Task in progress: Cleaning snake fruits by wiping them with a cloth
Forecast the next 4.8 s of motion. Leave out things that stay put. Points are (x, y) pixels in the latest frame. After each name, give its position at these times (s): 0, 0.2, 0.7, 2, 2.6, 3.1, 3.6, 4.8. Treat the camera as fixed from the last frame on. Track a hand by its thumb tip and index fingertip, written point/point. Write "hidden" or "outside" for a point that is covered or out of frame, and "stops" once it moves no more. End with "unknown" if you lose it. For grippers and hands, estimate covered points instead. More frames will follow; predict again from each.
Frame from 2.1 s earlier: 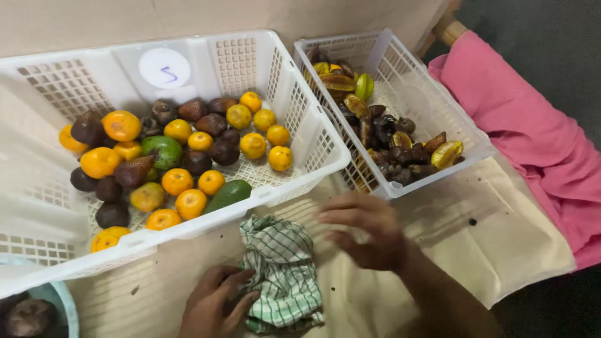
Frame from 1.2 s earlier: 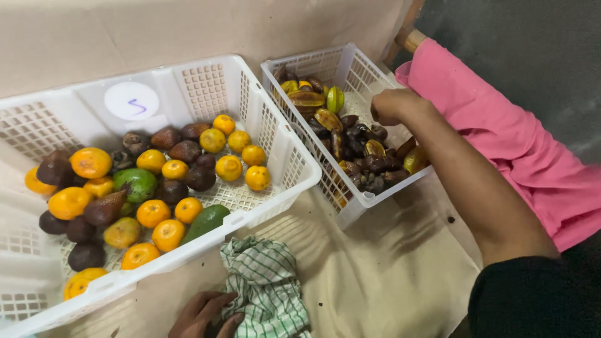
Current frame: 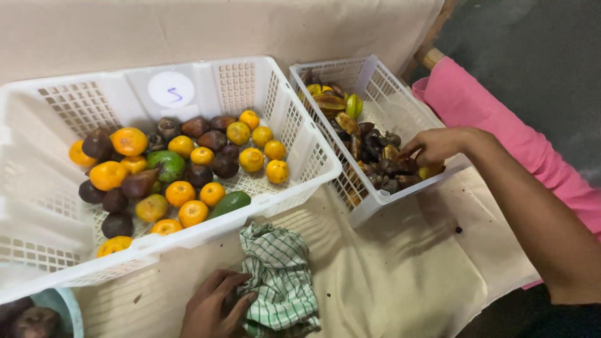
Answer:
green-and-white checked cloth: (279, 278) (279, 278) (279, 278) (279, 289) (274, 284) (269, 292) (266, 295) (266, 317)
reddish-brown snake fruit: (407, 163) (406, 160) (274, 270) (190, 281) (180, 276) (179, 281) (186, 283) (178, 280)
left hand: (252, 296)/(249, 276) (253, 295)/(249, 276) (239, 295)/(228, 266) (224, 281)/(209, 259) (195, 280)/(206, 254) (183, 277)/(212, 256) (190, 280)/(220, 259) (170, 269)/(215, 268)
right hand: (425, 162)/(396, 161) (419, 163)/(398, 153) (320, 261)/(288, 237) (246, 258)/(255, 243) (253, 245)/(249, 235) (258, 251)/(256, 246) (247, 271)/(241, 255) (245, 296)/(233, 293)

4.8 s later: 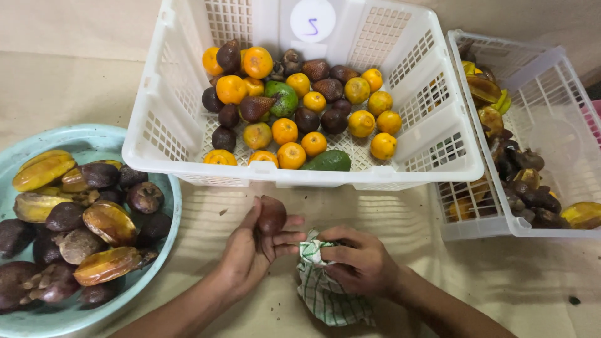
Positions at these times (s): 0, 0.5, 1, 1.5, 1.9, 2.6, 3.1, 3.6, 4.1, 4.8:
green-and-white checked cloth: (329, 286) (329, 286) (327, 288) (322, 292) (330, 280) (332, 273) (336, 275) (339, 265) (337, 272) (336, 270)
reddish-brown snake fruit: (270, 216) (286, 228) (302, 244) (296, 242) (298, 249) (298, 240) (295, 246) stops
left hand: (256, 200)/(293, 217) (280, 213)/(300, 206) (288, 237)/(313, 231) (280, 222)/(312, 229) (285, 228)/(312, 232) (291, 216)/(316, 223) (282, 212)/(312, 235) (291, 219)/(313, 246) (293, 222)/(311, 242) (300, 232)/(308, 233)
right hand: (325, 261)/(315, 253) (330, 266)/(322, 255) (313, 281)/(305, 273) (320, 276)/(313, 265) (321, 238)/(321, 232) (322, 231)/(329, 226) (321, 231)/(328, 226) (326, 220)/(332, 217) (323, 222)/(330, 218) (327, 226)/(329, 220)

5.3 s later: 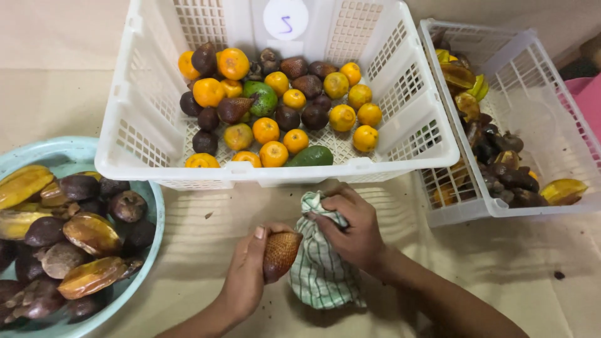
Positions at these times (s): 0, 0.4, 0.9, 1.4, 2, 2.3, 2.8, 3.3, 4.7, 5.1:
green-and-white checked cloth: (322, 257) (306, 280) (309, 279) (307, 280) (311, 278) (313, 275) (310, 273) (312, 275) (307, 278) (323, 261)
reddish-brown snake fruit: (280, 254) (286, 227) (280, 233) (283, 232) (289, 227) (279, 238) (272, 238) (273, 242) (276, 233) (287, 238)
left hand: (261, 227)/(291, 237) (275, 225)/(293, 214) (282, 237)/(287, 223) (271, 220)/(299, 216) (277, 224)/(303, 215) (281, 221)/(292, 207) (260, 207)/(289, 215) (263, 210)/(295, 215) (270, 210)/(293, 214) (287, 225)/(295, 222)
right hand: (310, 213)/(319, 209) (298, 260)/(297, 251) (296, 270)/(288, 261) (293, 268)/(288, 258) (300, 257)/(295, 246) (307, 251)/(310, 241) (299, 246)/(306, 236) (295, 246)/(298, 237) (303, 259)/(298, 249) (313, 215)/(322, 211)

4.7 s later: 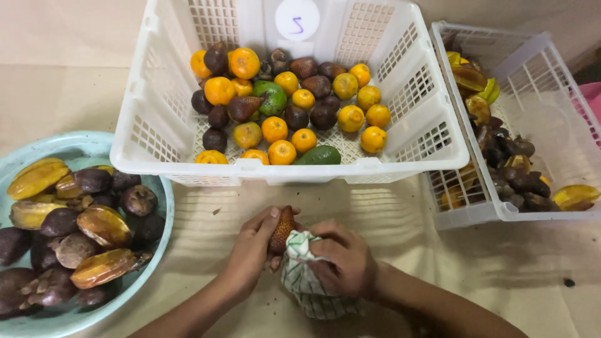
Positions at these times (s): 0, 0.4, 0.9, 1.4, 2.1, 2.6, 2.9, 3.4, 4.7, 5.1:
green-and-white checked cloth: (313, 277) (329, 261) (319, 275) (318, 277) (320, 275) (321, 282) (322, 281) (308, 287) (313, 279) (308, 286)
reddish-brown snake fruit: (283, 232) (293, 237) (274, 235) (270, 235) (270, 231) (279, 235) stops
left hand: (278, 209)/(300, 214) (293, 224)/(302, 221) (263, 208)/(286, 219) (262, 212)/(286, 222) (259, 209)/(273, 225) (265, 213)/(290, 226) (260, 214)/(292, 229) (250, 208)/(280, 215) (254, 215)/(286, 220) (255, 217)/(290, 221)
right hand: (309, 258)/(305, 248) (320, 215)/(329, 211) (305, 239)/(302, 229) (303, 242)/(297, 234) (305, 239)/(304, 231) (289, 262)/(292, 249) (297, 262)/(296, 248) (308, 278)/(298, 272) (312, 245)/(310, 236) (305, 262)/(300, 248)

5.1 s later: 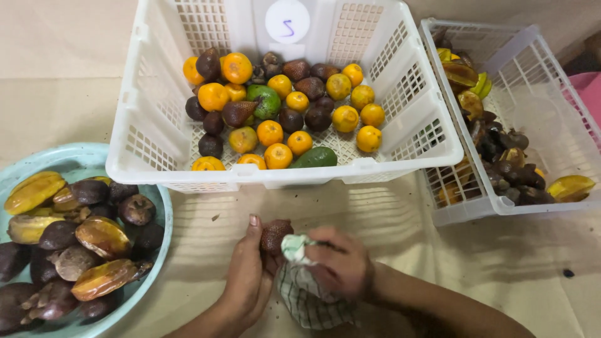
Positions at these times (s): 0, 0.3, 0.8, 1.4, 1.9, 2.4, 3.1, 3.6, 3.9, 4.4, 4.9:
green-and-white checked cloth: (308, 285) (311, 288) (316, 290) (322, 280) (325, 280) (323, 290) (323, 283) (322, 284) (320, 285) (324, 282) (330, 269)
reddish-brown snake fruit: (276, 237) (280, 237) (281, 239) (280, 240) (280, 241) (283, 237) (276, 230) (286, 226) (289, 236) (290, 234) (285, 255)
left hand: (255, 219)/(289, 222) (258, 218)/(291, 226) (262, 218)/(292, 228) (264, 212)/(297, 226) (262, 215)/(297, 227) (264, 216)/(293, 224) (267, 211)/(276, 210) (278, 216)/(296, 212) (273, 219)/(303, 217) (275, 213)/(302, 230) (280, 221)/(298, 238)
right hand: (305, 262)/(300, 248) (293, 265)/(289, 255) (295, 260)/(290, 250) (312, 247)/(305, 235) (307, 243)/(306, 230) (287, 277)/(282, 267) (313, 255)/(313, 243) (309, 257)/(300, 245) (310, 260)/(305, 250) (304, 262)/(299, 254) (320, 221)/(313, 215)

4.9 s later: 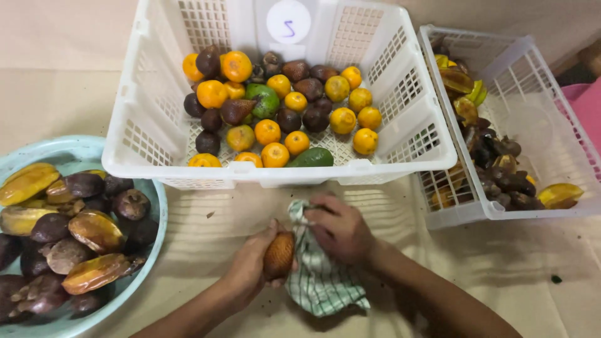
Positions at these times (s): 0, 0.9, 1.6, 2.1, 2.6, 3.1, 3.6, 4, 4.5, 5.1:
green-and-white checked cloth: (321, 268) (310, 266) (306, 276) stops
reddish-brown snake fruit: (278, 254) (275, 253) (265, 211) (290, 227) (300, 218) (290, 224) (294, 218) (290, 228) (292, 220) (290, 218)
left hand: (274, 220)/(291, 237) (268, 213)/(288, 243) (274, 223)/(265, 196) (280, 238)/(295, 216) (293, 246)/(285, 222) (285, 240)/(283, 213) (268, 230)/(276, 205) (294, 241)/(282, 215) (283, 239)/(277, 207) (277, 240)/(286, 229)
right hand: (313, 221)/(306, 215) (317, 217)/(316, 212) (317, 238)/(327, 217) (304, 231)/(285, 204) (295, 240)/(305, 202) (299, 249)/(293, 201) (301, 237)/(299, 202) (293, 243)/(294, 213) (299, 240)/(300, 199) (306, 233)/(296, 202)

